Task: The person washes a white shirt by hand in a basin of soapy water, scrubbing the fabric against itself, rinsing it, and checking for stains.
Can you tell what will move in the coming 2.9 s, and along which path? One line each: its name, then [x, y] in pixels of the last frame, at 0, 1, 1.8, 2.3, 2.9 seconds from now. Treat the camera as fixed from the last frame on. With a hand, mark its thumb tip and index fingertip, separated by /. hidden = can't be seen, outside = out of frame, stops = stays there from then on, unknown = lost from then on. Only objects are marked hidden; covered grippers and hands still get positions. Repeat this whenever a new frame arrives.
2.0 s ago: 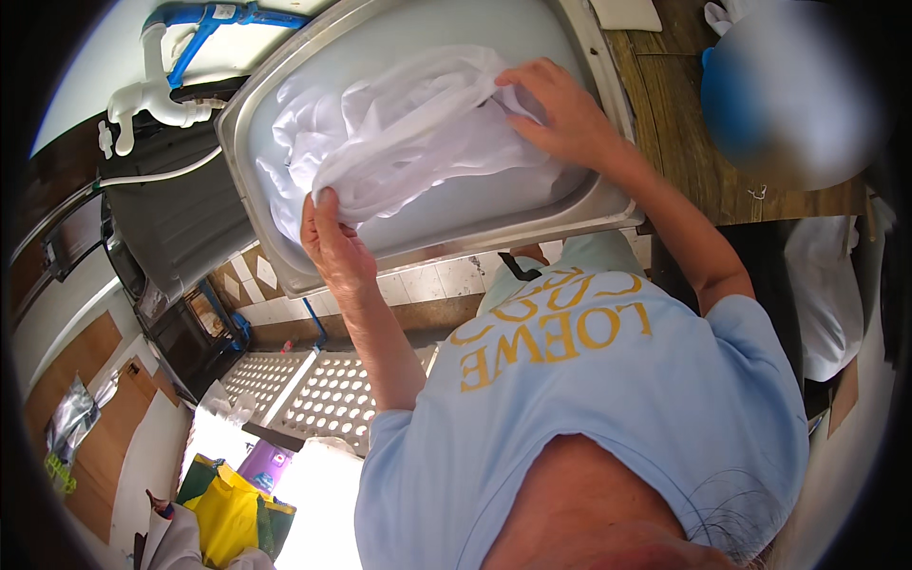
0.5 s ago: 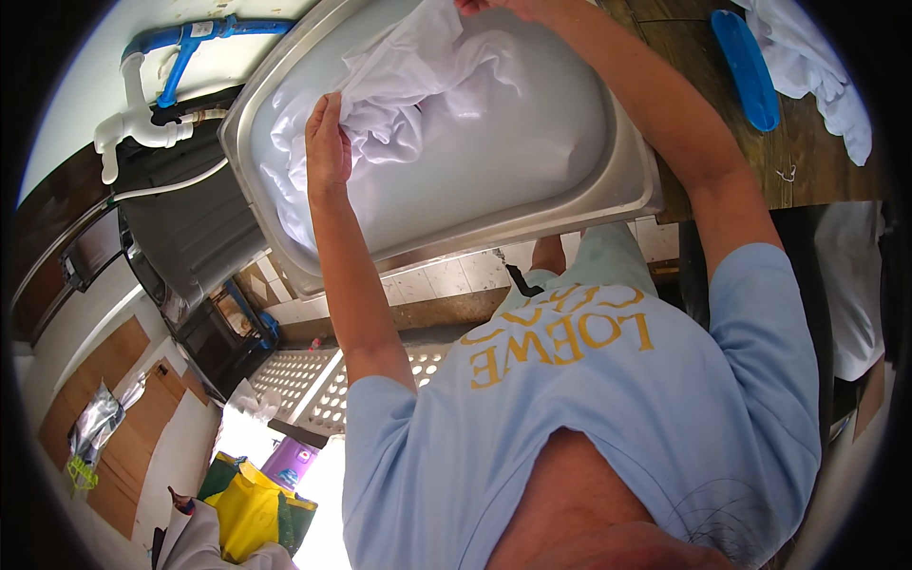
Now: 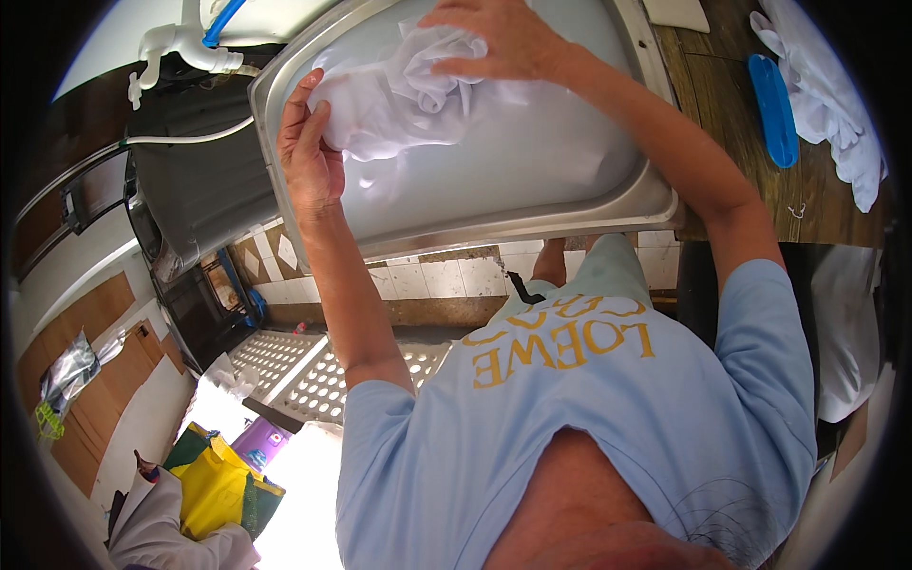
white shirt with colorful logo: [406, 97] [400, 106] [368, 100] [456, 59] [483, 17]
left hand: [323, 105]/[316, 74] [304, 155]/[284, 129] [223, 178]/[200, 150] unknown
right hand: [449, 46]/[454, 17] [497, 72]/[509, 58] outside unknown

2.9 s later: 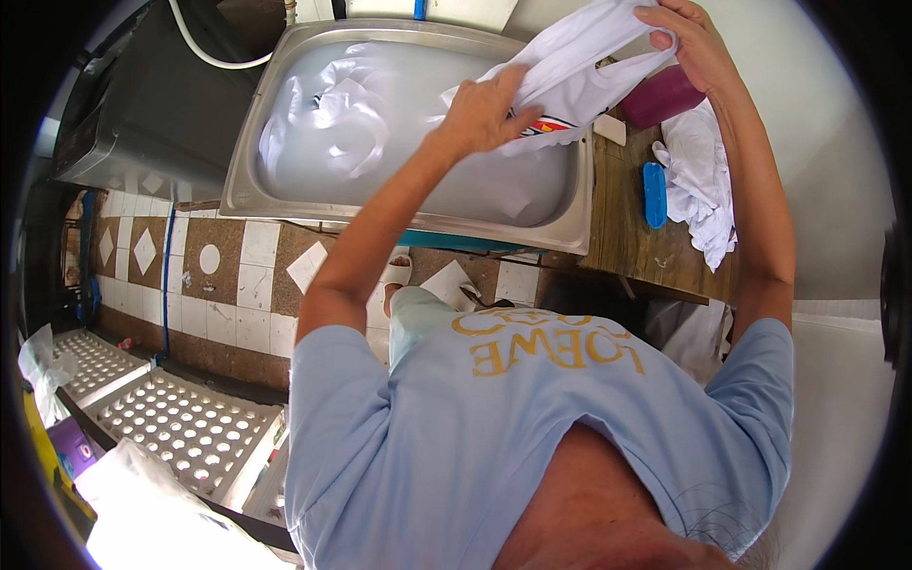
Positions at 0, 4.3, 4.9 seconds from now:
white shirt with colorful logo: [556, 78] [543, 56] [577, 82]
left hand: [533, 113]/[526, 73] outside [459, 73]/[475, 51]

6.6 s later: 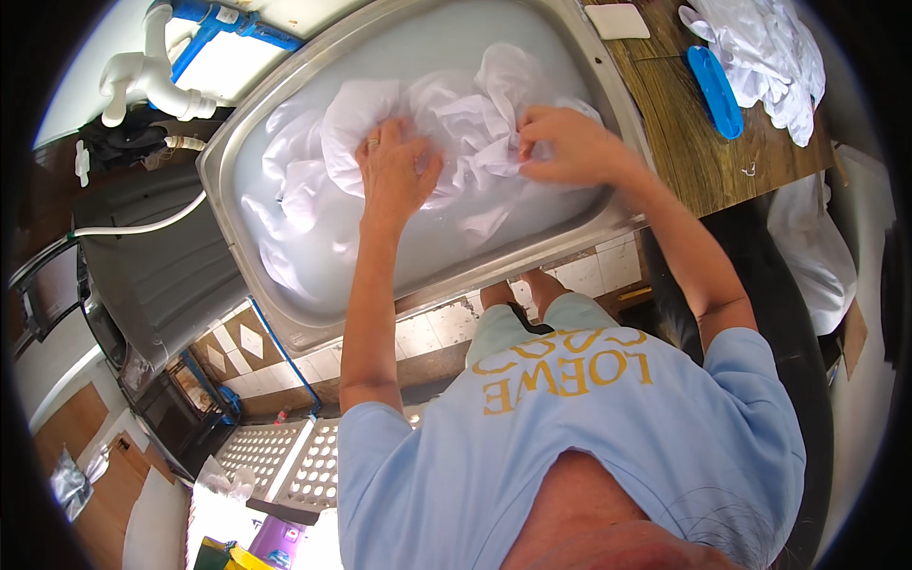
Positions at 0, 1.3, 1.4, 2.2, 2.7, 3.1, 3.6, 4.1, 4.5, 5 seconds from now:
white shirt with colorful logo: [456, 131] [472, 140] [464, 131] [471, 121] [474, 126] [477, 122] [477, 118] [483, 131] [460, 119] [486, 134]
left hand: [435, 138]/[420, 140] [457, 66]/[447, 51] [524, 78]/[502, 62] [415, 79]/[370, 62] [403, 94]/[405, 84] [540, 47]/[525, 50] [453, 14]/[452, 27] [433, 97]/[417, 81] [525, 39]/[502, 41] [456, 9]/[450, 30]
right hand: [523, 150]/[524, 129] [466, 37]/[452, 45] [479, 46]/[453, 46] [516, 54]/[512, 48] [452, 56]/[439, 41] [485, 22]/[456, 24] [485, 11]/[472, 16] [434, 54]/[438, 28] [463, 21]/[449, 23] [462, 30]/[458, 34]

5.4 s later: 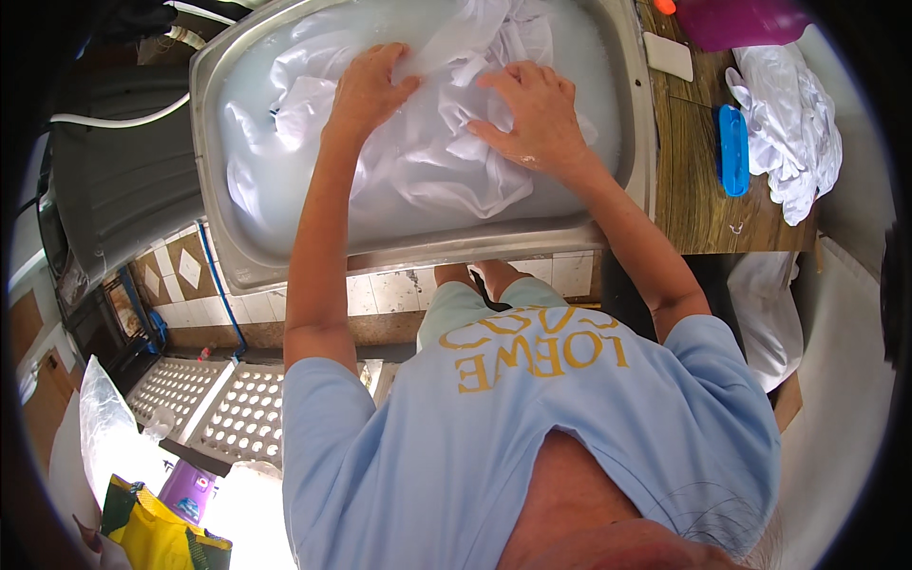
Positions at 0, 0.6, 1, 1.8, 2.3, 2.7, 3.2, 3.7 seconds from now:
white shirt with colorful logo: [456, 125] [452, 105] [449, 89] [440, 90] [440, 80] [473, 68] [445, 82] [453, 52]
left hand: [417, 68]/[407, 51] [407, 55]/[391, 59] [379, 37]/[391, 45] [344, 36]/[352, 15] [361, 40]/[337, 29] [384, 98]/[364, 76] [302, 16]/outside [269, 24]/[261, 3]
right hand: [493, 110]/[492, 78] [489, 90]/[498, 65] [499, 59]/[531, 55] [460, 108]/[476, 107] [583, 24]/[550, 17] [614, 43]/[617, 21] outside outside

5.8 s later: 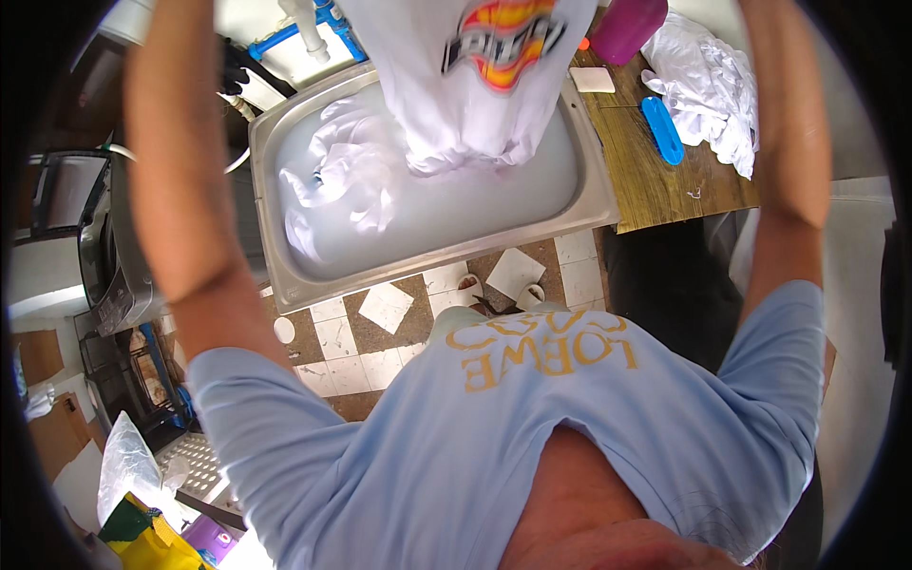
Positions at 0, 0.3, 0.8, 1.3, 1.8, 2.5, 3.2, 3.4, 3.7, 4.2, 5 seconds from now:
white shirt with colorful logo: [477, 71] [467, 123] [475, 165] [485, 161] [483, 162] [481, 174] [481, 164] [478, 188] [465, 145] [484, 139] [478, 140]
left hand: outside [441, 92]/[429, 87] [458, 86]/[454, 81] [499, 78]/[488, 85] [467, 100]/[459, 86] [498, 76]/[493, 75] [456, 105]/[446, 93] [447, 130]/[445, 121] [389, 81]/[398, 79] [411, 65]/[438, 58] [447, 122]/[421, 119]

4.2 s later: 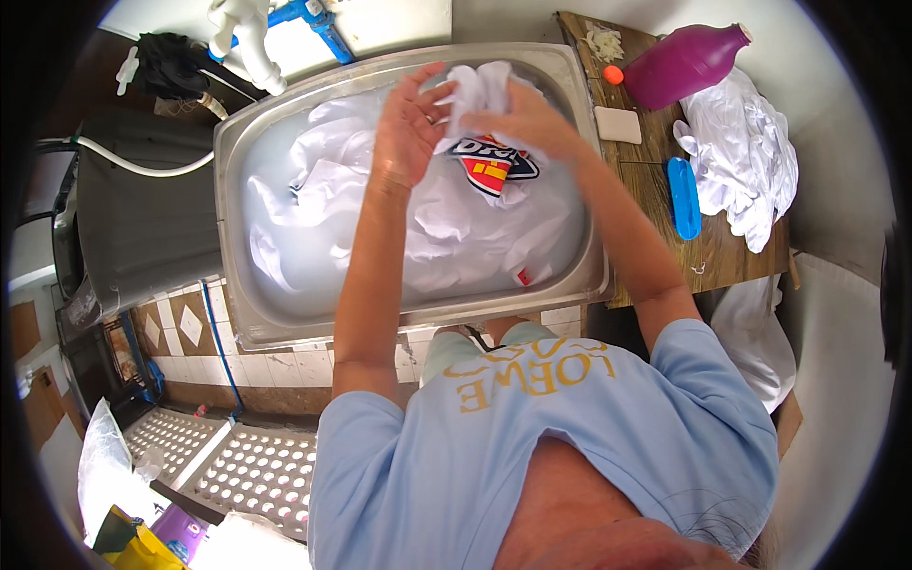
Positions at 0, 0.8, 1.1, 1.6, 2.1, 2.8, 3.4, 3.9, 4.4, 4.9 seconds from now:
white shirt with colorful logo: [482, 178] [475, 182] [485, 151] [488, 151] [488, 158] [476, 167] [456, 180] [442, 186] [413, 195] [400, 192]
left hand: [403, 78]/[440, 68] [442, 142]/[412, 133] [435, 147]/[419, 137] [412, 158]/[420, 138] [407, 151]/[410, 101] [395, 147]/[397, 100] [416, 134]/[425, 109] [392, 176]/[393, 132] [374, 178]/[368, 124] [344, 174]/[341, 125]
right hand: [473, 113]/[470, 92] [542, 89]/[527, 77] [564, 28]/[545, 22] [588, 38]/[569, 19] [580, 118]/[564, 87] [577, 75]/[559, 53] [474, 119]/[492, 109] [551, 136]/[551, 108] [473, 180]/[498, 179] [413, 128]/[417, 115]

